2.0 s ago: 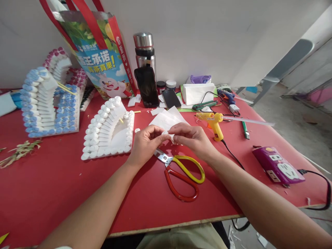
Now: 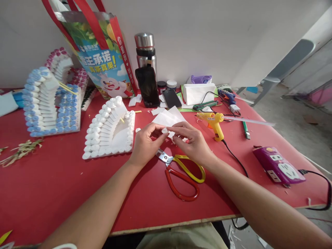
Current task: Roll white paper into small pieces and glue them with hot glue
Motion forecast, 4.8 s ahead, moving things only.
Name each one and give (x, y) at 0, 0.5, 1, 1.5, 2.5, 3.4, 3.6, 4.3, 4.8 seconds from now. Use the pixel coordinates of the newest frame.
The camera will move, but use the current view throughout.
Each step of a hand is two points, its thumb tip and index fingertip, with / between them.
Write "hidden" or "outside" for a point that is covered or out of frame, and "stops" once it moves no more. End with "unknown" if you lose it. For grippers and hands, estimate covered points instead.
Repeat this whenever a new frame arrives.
small white paper roll: (165, 131) (165, 132) (167, 133) (163, 125) (169, 129) (171, 132) (171, 133) (161, 126) (152, 118)
left hand: (169, 134)/(167, 131) (168, 135)/(167, 132) (171, 136)/(168, 134) (163, 128)/(164, 123) (171, 134)/(170, 130) (174, 136)/(176, 133) (173, 137)/(176, 133) (163, 127)/(163, 125) (152, 121)/(150, 115)
right hand: (176, 138)/(166, 129) (176, 137)/(166, 132) (176, 136)/(166, 134) (179, 128)/(184, 131) (173, 131)/(173, 131) (174, 135)/(172, 133) (173, 135)/(172, 134) (174, 163)/(175, 154) (190, 178)/(180, 166)

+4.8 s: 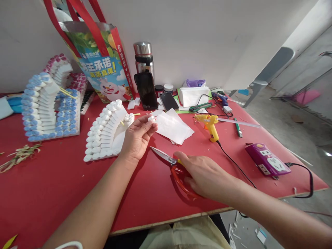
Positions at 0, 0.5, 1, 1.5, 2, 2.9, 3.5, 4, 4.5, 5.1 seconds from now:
small white paper roll: (152, 120) (156, 121) (160, 129) (164, 128) stops
red and yellow scissors: (179, 169) (196, 146) (179, 145) (180, 145) (181, 146) (183, 146) (190, 140) (185, 143) (185, 144) (190, 140)
left hand: (153, 122)/(151, 117) (155, 124)/(155, 120) (165, 129)/(164, 125) (167, 130)/(166, 127) (167, 131)/(167, 129) (169, 132)/(168, 130) (167, 131)/(166, 126) (167, 131)/(166, 128) (167, 131)/(167, 129) (163, 128)/(166, 129)
right hand: (190, 175)/(180, 164) (180, 154)/(187, 136) (168, 152)/(177, 136) (170, 149)/(177, 137) (172, 149)/(179, 140) (175, 148)/(179, 140) (177, 147)/(183, 132) (174, 154)/(180, 134) (175, 150)/(182, 136) (178, 149)/(183, 132)

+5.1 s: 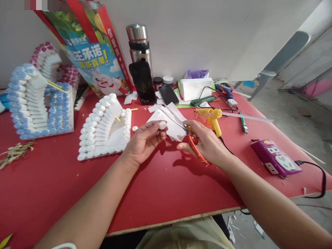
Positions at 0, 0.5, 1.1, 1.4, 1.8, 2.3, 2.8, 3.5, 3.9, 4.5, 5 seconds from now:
small white paper roll: (163, 125) (162, 129) (163, 130) (163, 130) (163, 129) (166, 126) (166, 129) (166, 128) (161, 123) (158, 120) (163, 129)
red and yellow scissors: (190, 137) (185, 141) (185, 141) (185, 142) (185, 142) (193, 133) (185, 140) (185, 141) (188, 135) (190, 133) (186, 140)
left hand: (161, 125)/(164, 125) (163, 128)/(165, 126) (163, 129)/(165, 129) (162, 129)/(163, 129) (162, 127)/(164, 128) (165, 130)/(166, 122) (165, 130)/(164, 123) (165, 129)/(164, 125) (161, 126)/(161, 120) (157, 123)/(160, 117) (166, 130)/(167, 126)
right hand: (177, 147)/(183, 128) (174, 151)/(180, 131) (175, 147)/(182, 133) (176, 147)/(182, 134) (176, 146)/(181, 135) (181, 138)/(187, 127) (173, 150)/(180, 130) (177, 143)/(181, 134) (187, 137)/(185, 128) (185, 138)/(188, 129) (175, 150)/(182, 130)

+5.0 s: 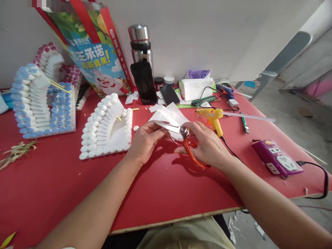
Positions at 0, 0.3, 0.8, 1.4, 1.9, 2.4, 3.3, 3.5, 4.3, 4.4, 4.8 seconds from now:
small white paper roll: (164, 128) (165, 128) (165, 128) (167, 127) (167, 125) (165, 129) (164, 123) (157, 119) hidden hidden hidden
red and yellow scissors: (187, 140) (186, 140) (186, 140) (187, 140) (193, 133) (186, 139) (193, 132) (191, 133) (185, 141) (185, 142) (188, 142)
left hand: (168, 129)/(168, 125) (167, 130)/(167, 124) (167, 130)/(168, 127) (167, 129)/(168, 125) (167, 127)/(166, 123) (168, 130)/(163, 120) (165, 126)/(162, 116) (158, 121)/(157, 115) (146, 125)/(150, 123) (146, 125)/(150, 123) (162, 129)/(163, 127)
right hand: (176, 149)/(183, 130) (176, 151)/(182, 131) (175, 150)/(181, 131) (178, 145)/(182, 133) (182, 138)/(187, 126) (176, 148)/(180, 130) (183, 135)/(188, 127) (182, 139)/(187, 125) (179, 145)/(180, 130) (179, 147)/(179, 132) (184, 144)/(179, 134)

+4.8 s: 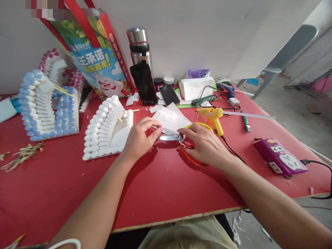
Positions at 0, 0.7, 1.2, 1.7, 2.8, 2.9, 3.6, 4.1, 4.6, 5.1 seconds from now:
red and yellow scissors: (187, 142) (181, 159) (179, 171) stops
white tissue paper sheet: (172, 120) (172, 120) (172, 120) (169, 130) (173, 141) (173, 138) (176, 134) (175, 140) (174, 141) (173, 137)
left hand: (162, 129)/(163, 128) (153, 127)/(159, 124) (155, 127)/(161, 126) (154, 127)/(160, 126) (166, 133)/(163, 116) (165, 132)/(165, 121) (156, 129)/(165, 124) (164, 128)/(170, 131) (168, 131)/(168, 130) (158, 122)/(165, 124)
right hand: (184, 144)/(179, 134) (177, 161)/(175, 154) (175, 157)/(180, 152) (176, 129)/(179, 132) (169, 133)/(171, 134) (170, 132)/(173, 132) (179, 125)/(178, 125) (176, 132)/(173, 135) (167, 134)/(167, 133) (172, 131)/(168, 127)

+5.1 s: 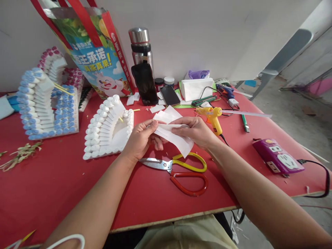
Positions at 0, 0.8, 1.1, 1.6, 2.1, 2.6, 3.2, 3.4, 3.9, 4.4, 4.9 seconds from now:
white tissue paper sheet: (175, 136) (174, 135) (174, 135) (175, 136) (171, 134) (173, 135) (173, 137) (175, 138) (177, 133) (176, 126) (172, 136)
left hand: (160, 122)/(166, 124) (160, 126)/(163, 128) (162, 128)/(164, 128) (164, 130)/(167, 128) (161, 125)/(161, 129) (162, 126)/(156, 133) (170, 130)/(165, 130) (171, 131)/(169, 126) (162, 129)/(167, 125) (160, 126)/(163, 125) (166, 130)/(168, 131)
right hand: (174, 130)/(170, 127) (175, 134)/(169, 130) (174, 133)/(170, 130) (175, 131)/(171, 129) (177, 137)/(178, 134) (179, 117)/(174, 122) (170, 134)/(169, 133) (170, 133)/(172, 136) (174, 132)/(170, 128) (189, 119)/(186, 117) (165, 138)/(163, 138)

